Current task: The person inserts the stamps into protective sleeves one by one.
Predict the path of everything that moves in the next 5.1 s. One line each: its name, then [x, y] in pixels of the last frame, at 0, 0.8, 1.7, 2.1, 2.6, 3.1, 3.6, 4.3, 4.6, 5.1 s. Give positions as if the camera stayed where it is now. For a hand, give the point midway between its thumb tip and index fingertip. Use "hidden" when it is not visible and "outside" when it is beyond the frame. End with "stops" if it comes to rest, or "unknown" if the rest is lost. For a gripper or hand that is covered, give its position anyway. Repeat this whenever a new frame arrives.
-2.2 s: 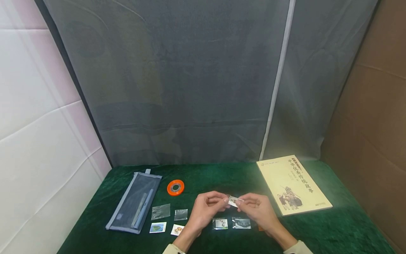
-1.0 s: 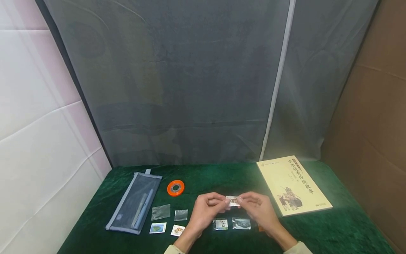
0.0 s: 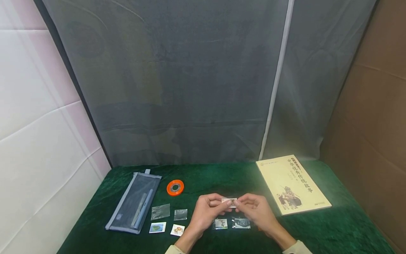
white stamp with dark brown picture: [230, 202] [232, 202] [207, 218] [199, 224] [200, 224] [199, 223] hidden hidden hidden [203, 225]
clear plastic stamp sleeve: [229, 202] [231, 202] [206, 219] [198, 225] [199, 225] [198, 224] hidden hidden hidden [203, 225]
white stamp with orange picture: [178, 230] [178, 230] [178, 230] [178, 230] [178, 230] [178, 230] [178, 230] [178, 232] [177, 233] [197, 221]
small clear plastic stamp sleeve: [180, 214] [180, 214] hidden hidden hidden hidden [181, 212] [182, 212] [182, 212] [194, 206]
left hand: [222, 201] [222, 199] [195, 211] [187, 218] [188, 218] [182, 209] [175, 211] [174, 210] [174, 210] [187, 204]
right hand: [227, 203] [228, 202] [201, 211] [193, 217] [193, 217] [192, 216] [173, 231] [170, 229] [171, 231] [190, 218]

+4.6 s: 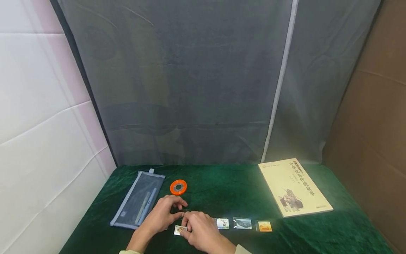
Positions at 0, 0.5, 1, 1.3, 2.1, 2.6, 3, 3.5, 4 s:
white stamp with orange picture: [180, 230] [199, 218] [234, 197] [237, 197] [235, 200] [236, 199] [236, 201] stops
small clear plastic stamp sleeve: [185, 211] [196, 206] [225, 198] [223, 200] [226, 201] [227, 200] [228, 201] [230, 203] [231, 203]
left hand: [177, 209] [189, 203] [218, 195] [218, 196] [221, 197] [220, 196] [222, 198] stops
right hand: [174, 229] [192, 217] [225, 195] [228, 197] [228, 201] [229, 200] [228, 202] stops

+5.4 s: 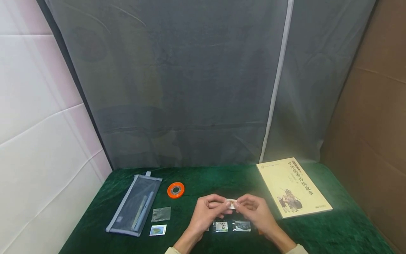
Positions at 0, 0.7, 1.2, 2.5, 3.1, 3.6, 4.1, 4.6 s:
white stamp with orange picture: [232, 204] [233, 202] [232, 203] [231, 204] [208, 210] [187, 220] [181, 223] [182, 223]
small clear plastic stamp sleeve: [229, 204] [231, 202] [230, 203] [230, 204] [206, 210] [185, 221] [180, 224] [181, 223]
left hand: [221, 201] [221, 200] [222, 200] [221, 201] [197, 206] [174, 216] [169, 219] [169, 218]
right hand: [226, 203] [228, 201] [227, 203] [226, 203] [199, 204] [179, 215] [173, 219] [174, 220]

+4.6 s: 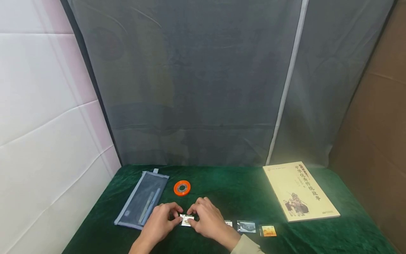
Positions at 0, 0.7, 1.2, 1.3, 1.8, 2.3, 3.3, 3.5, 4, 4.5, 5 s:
blue and green stamp: [164, 226] [164, 226] [164, 227] [164, 227] [169, 226] [215, 206] [246, 204] [245, 205] [244, 207] stops
larger clear plastic stamp sleeve: [168, 210] [168, 210] [170, 209] [169, 209] [175, 209] [208, 200] [229, 205] [230, 204] [231, 205] [232, 207] [232, 208]
left hand: [174, 215] [162, 207] [162, 208] [162, 207] [167, 201] [198, 196] [222, 200] [222, 201] [223, 202] stops
right hand: [179, 217] [158, 228] [159, 226] [158, 227] [164, 225] [208, 209] [239, 205] [239, 206] [238, 208] stops

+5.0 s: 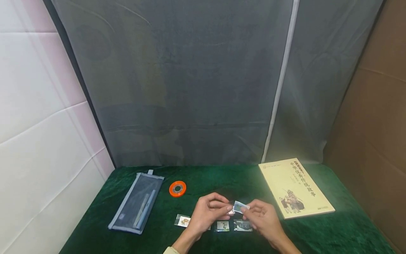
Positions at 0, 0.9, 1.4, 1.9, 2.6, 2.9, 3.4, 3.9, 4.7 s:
blue and green stamp: [240, 207] [238, 210] [237, 210] [235, 210] stops

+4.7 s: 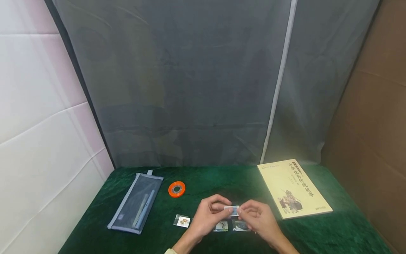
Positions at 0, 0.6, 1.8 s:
blue and green stamp: [232, 210] [209, 212] [166, 217]
larger clear plastic stamp sleeve: [230, 210] [208, 212] [165, 216]
left hand: [222, 205] [196, 208] [156, 210]
right hand: [229, 210] [202, 207] [162, 213]

